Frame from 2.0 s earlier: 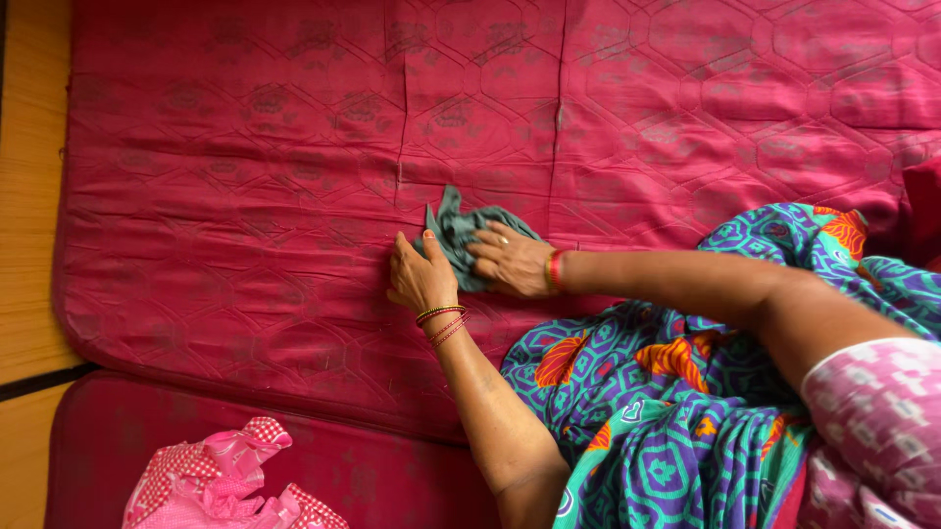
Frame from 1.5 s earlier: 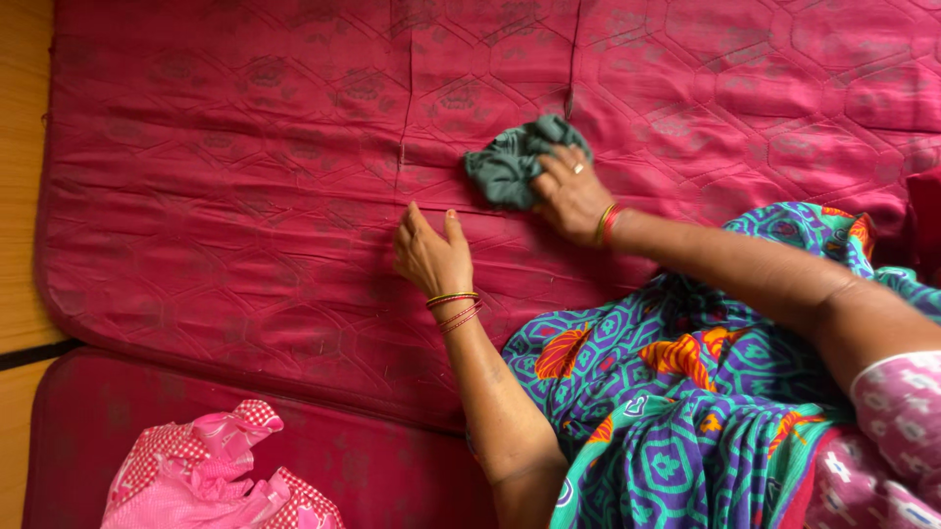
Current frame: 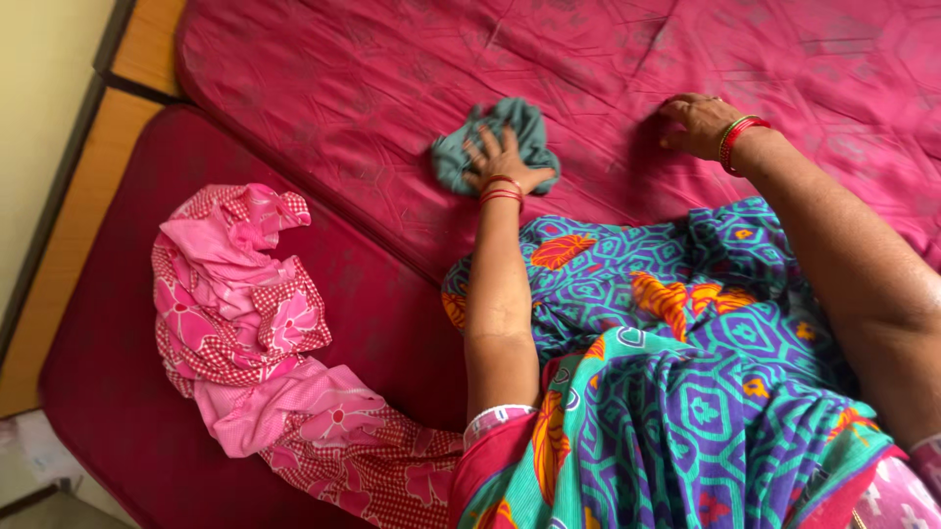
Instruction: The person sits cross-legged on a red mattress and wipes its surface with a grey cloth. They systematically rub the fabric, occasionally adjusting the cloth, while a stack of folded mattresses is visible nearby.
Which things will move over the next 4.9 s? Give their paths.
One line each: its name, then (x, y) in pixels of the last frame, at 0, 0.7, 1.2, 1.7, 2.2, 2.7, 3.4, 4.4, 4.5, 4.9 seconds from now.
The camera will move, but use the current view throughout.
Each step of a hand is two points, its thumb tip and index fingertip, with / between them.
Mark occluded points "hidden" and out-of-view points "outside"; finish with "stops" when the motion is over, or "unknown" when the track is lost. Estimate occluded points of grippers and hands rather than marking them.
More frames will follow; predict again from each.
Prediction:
grey-green wiping cloth: (496, 148) (512, 184) (508, 191) (626, 142) (733, 128) (917, 59) (840, 51) (923, 35) outside (901, 35)
left hand: (552, 178)/(503, 128) (560, 223)/(521, 165) (551, 226)/(516, 175) (680, 156)/(678, 102) (644, 118)/(633, 103) (745, 211)/(738, 190) (785, 198)/(789, 154) (756, 192)/(756, 171) (785, 189)/(793, 154) (814, 197)/(797, 191)
right hand: (663, 144)/(660, 112) (717, 147)/(721, 116) (722, 144)/(731, 122) (748, 124)/(756, 98) (809, 82)/(822, 64) (921, 66)/(933, 55) (784, 77)/(782, 71) (940, 49)/(940, 45) outside (866, 79)/(870, 67)

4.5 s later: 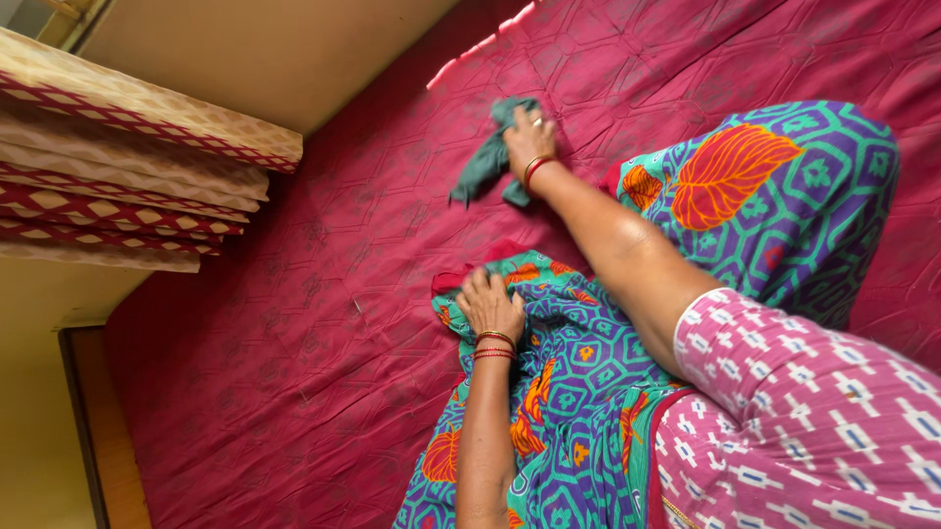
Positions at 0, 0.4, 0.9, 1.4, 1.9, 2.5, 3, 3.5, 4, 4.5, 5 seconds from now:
grey-green wiping cloth: (498, 153) (462, 202) (498, 144) (505, 150) (505, 150) (505, 150) (505, 150) (496, 145) (449, 252) (471, 195) (437, 311)
left hand: (515, 294)/(496, 278) (527, 284)/(524, 284) (506, 294)/(490, 288) (413, 308)/(406, 302) (424, 320)/(404, 315) (424, 348)/(412, 348) (494, 340)/(492, 333) (502, 328)/(498, 301) (498, 338)/(494, 330) (486, 339)/(483, 340) (446, 331)/(424, 321)
right hand: (512, 151)/(509, 145) (479, 220)/(475, 215) (514, 142)/(512, 137) (420, 287)/(423, 276) (462, 209)/(455, 199) (479, 226)/(472, 204) (456, 265)/(455, 261) (507, 169)/(494, 142) (458, 258)/(448, 254) (487, 207)/(485, 202) (455, 307)/(441, 284)

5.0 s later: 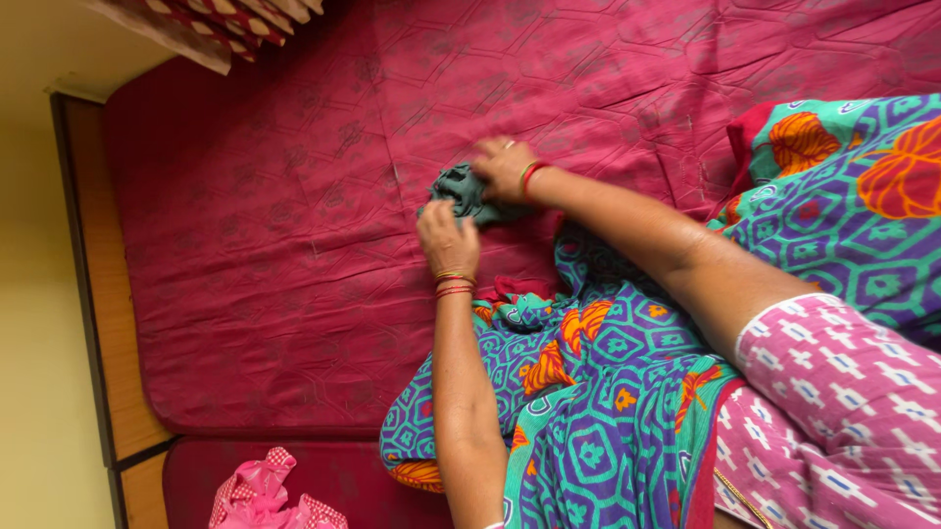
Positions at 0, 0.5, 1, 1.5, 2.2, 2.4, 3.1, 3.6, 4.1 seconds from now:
grey-green wiping cloth: (468, 194) (397, 240) (483, 249) (387, 285) (392, 285) (392, 285) (361, 245) (366, 303) (337, 337)
left hand: (475, 218)/(454, 200) (427, 250)/(403, 244) (512, 265)/(500, 252) (398, 291)/(371, 278) (374, 309)/(356, 307) (365, 298)/(346, 298) (340, 295)/(322, 307) (335, 294)/(317, 302) (339, 297)/(323, 309)
right hand: (487, 195)/(478, 166) (534, 164)/(527, 126) (534, 158)/(526, 121) (520, 164)/(517, 135) (415, 325)/(396, 328) (408, 321)/(390, 323) (387, 280)/(365, 260) (367, 342)/(348, 331) (377, 369)/(355, 360)

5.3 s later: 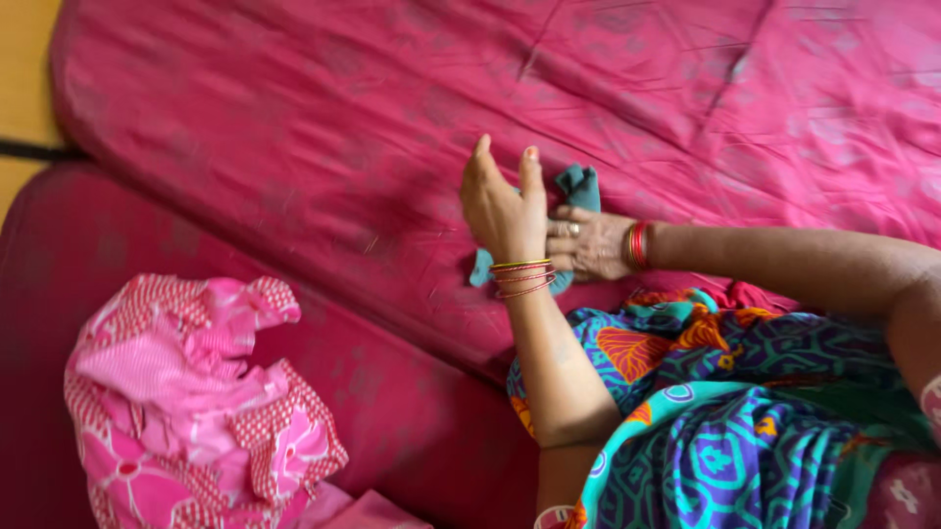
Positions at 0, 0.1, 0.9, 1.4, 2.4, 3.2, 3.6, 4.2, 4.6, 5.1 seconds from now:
grey-green wiping cloth: (559, 220) (543, 164) (596, 140) (547, 92) outside outside (697, 111) (692, 181) (867, 2) outside
left hand: (532, 149)/(484, 134) (539, 151)/(491, 137) (541, 152)/(507, 139) (555, 160)/(513, 134) (569, 184)/(523, 142) (637, 203)/(615, 124) (622, 188)/(607, 114) (631, 198)/(629, 117) (622, 201)/(615, 124) (608, 198)/(594, 128)
right hand: (570, 276)/(532, 259) (567, 226)/(537, 200) (574, 214)/(580, 140) (519, 145)/(494, 116) outside outside (712, 148)/(705, 135) (698, 237)/(690, 216) (853, 54)/(861, 30) outside

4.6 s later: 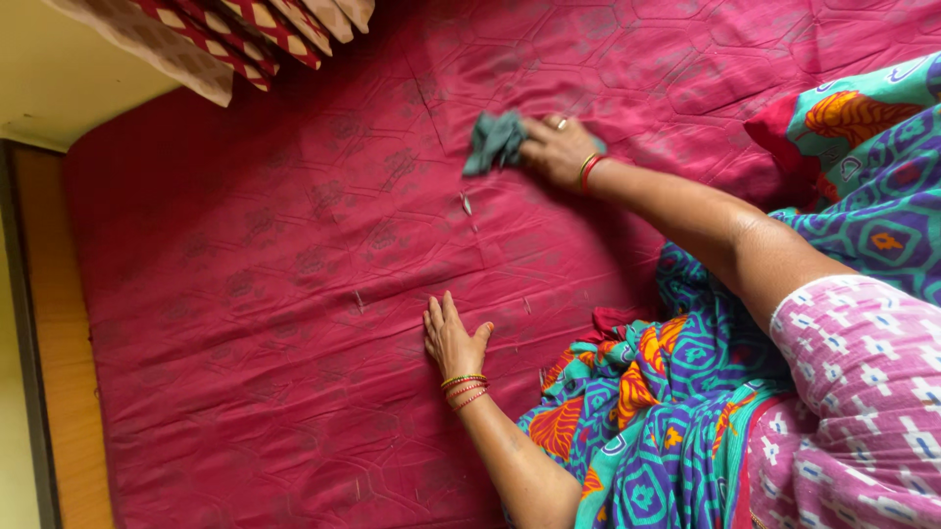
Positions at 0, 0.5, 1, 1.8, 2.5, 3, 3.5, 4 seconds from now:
grey-green wiping cloth: (509, 143) (460, 80) outside (483, 294) (501, 322) (527, 132) (495, 337) (439, 294)
left hand: (489, 327)/(442, 292) (481, 331)/(434, 303) (481, 333)/(434, 304) (473, 328)/(429, 294) (447, 320)/(402, 308) (460, 325)/(418, 310) (431, 318)/(400, 310) (445, 322)/(444, 338)
right hand: (531, 162)/(523, 151) (475, 108)/(466, 105) (661, 42)/(653, 30) (498, 325)/(487, 322) (516, 346)/(511, 343) (553, 168)/(542, 158) (498, 363)/(478, 356) (504, 336)/(483, 300)

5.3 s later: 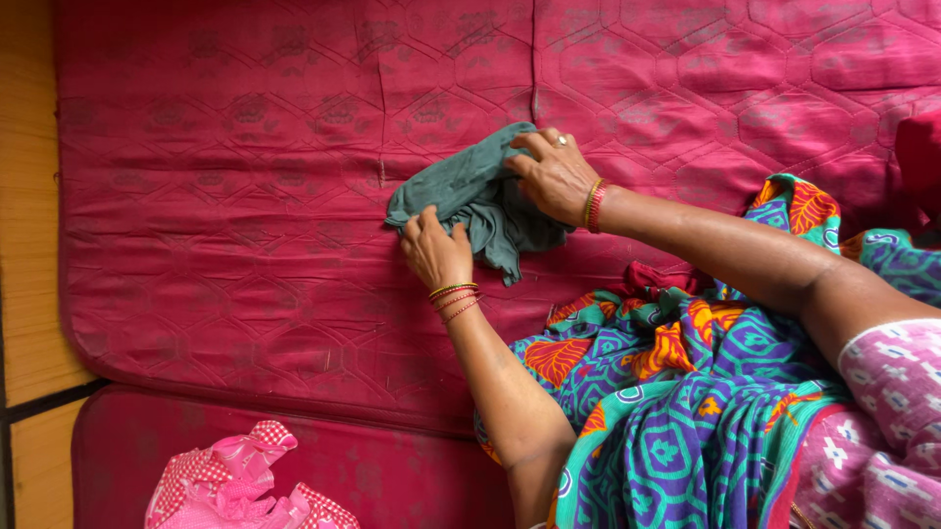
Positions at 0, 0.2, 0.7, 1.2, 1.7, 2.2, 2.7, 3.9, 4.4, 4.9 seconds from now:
grey-green wiping cloth: (479, 197) (481, 203) (483, 203) (500, 213) (485, 235) (448, 212) (403, 239) (473, 228) (590, 138) outside
left hand: (460, 225)/(431, 211) (442, 228)/(433, 226) (433, 225)/(425, 222) (481, 237)/(464, 229) (453, 238)/(425, 220) (448, 228)/(412, 219) (432, 225)/(394, 214) (430, 238)/(395, 228) (465, 242)/(427, 218) (544, 177)/(518, 135)
right hand: (523, 189)/(507, 164) (514, 180)/(505, 169) (522, 167)/(516, 158) (524, 194)/(518, 162) (482, 314)/(446, 267) (457, 264)/(436, 238) (423, 281)/(398, 249) (489, 271)/(466, 258) (607, 166)/(592, 153) outside

